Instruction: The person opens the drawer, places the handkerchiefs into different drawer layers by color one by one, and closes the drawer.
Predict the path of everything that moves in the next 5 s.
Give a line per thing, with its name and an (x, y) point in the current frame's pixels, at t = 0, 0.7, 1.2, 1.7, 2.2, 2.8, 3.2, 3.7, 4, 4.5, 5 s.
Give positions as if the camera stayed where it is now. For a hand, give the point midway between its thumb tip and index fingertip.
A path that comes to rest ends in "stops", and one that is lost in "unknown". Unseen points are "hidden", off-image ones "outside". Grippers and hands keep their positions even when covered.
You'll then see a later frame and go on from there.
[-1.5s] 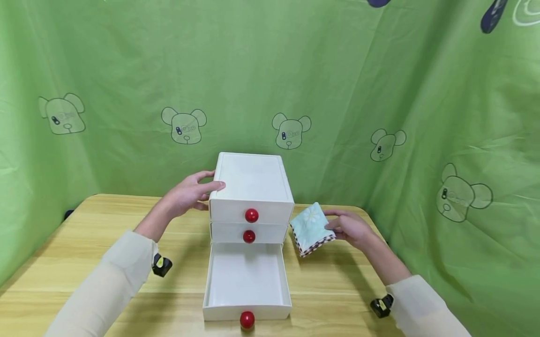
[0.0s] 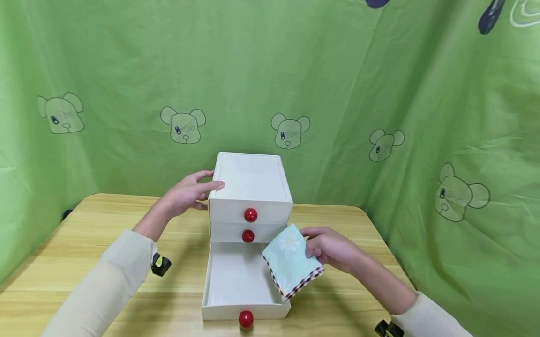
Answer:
light blue handkerchief with checkered trim: (292, 261) (264, 264) (253, 266) (243, 271) (239, 271) (243, 275) (244, 275) (248, 274) stops
right hand: (313, 247) (290, 250) (282, 255) (271, 256) (269, 260) (273, 258) (276, 256) (277, 255) (268, 260) (261, 303) (260, 323)

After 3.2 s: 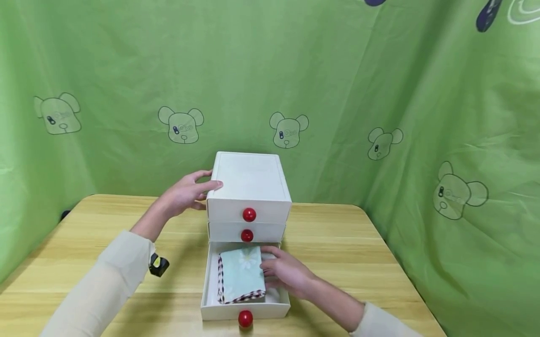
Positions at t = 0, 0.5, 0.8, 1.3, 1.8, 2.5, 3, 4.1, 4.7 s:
white drawer with red knob: (246, 308) (246, 308) (246, 308) (246, 308) (244, 309) (245, 302) (245, 285) (245, 250) (245, 247)
right hand: (275, 255) (276, 254) (267, 260) (260, 303) (259, 323) (257, 310) (256, 293) (256, 256) (258, 252)

